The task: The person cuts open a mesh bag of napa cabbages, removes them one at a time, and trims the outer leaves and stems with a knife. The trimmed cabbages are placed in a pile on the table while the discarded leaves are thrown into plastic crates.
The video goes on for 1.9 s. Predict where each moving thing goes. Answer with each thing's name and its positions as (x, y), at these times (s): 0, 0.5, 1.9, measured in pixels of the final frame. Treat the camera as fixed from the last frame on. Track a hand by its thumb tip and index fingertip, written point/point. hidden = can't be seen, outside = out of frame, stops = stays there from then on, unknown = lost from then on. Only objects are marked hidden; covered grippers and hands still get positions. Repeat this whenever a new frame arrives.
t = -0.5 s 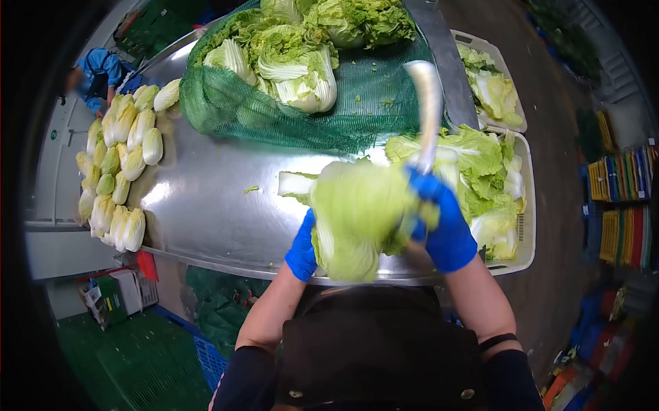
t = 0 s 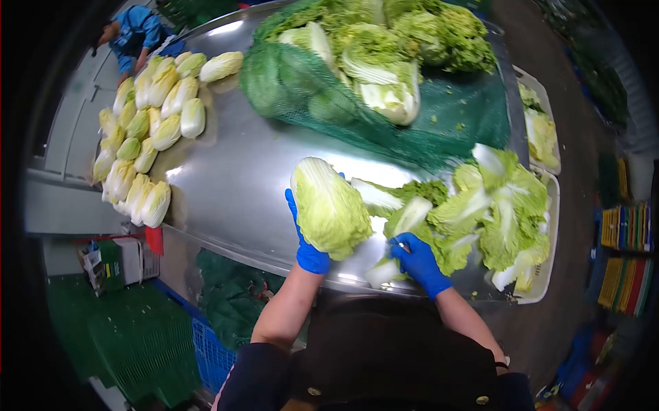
pale green napa cabbage: (329, 208) (221, 186) (119, 86)
curved metal knife: (399, 245) hidden (392, 208)
bunch of loose cabbage leaves: (468, 218) (523, 193) (525, 197)
left hand: (286, 192)/(326, 172) (232, 188)/(248, 165) (236, 78)/(238, 75)
right hand: (399, 244)/(398, 242) (512, 208)/(511, 215) (403, 223)/(401, 218)

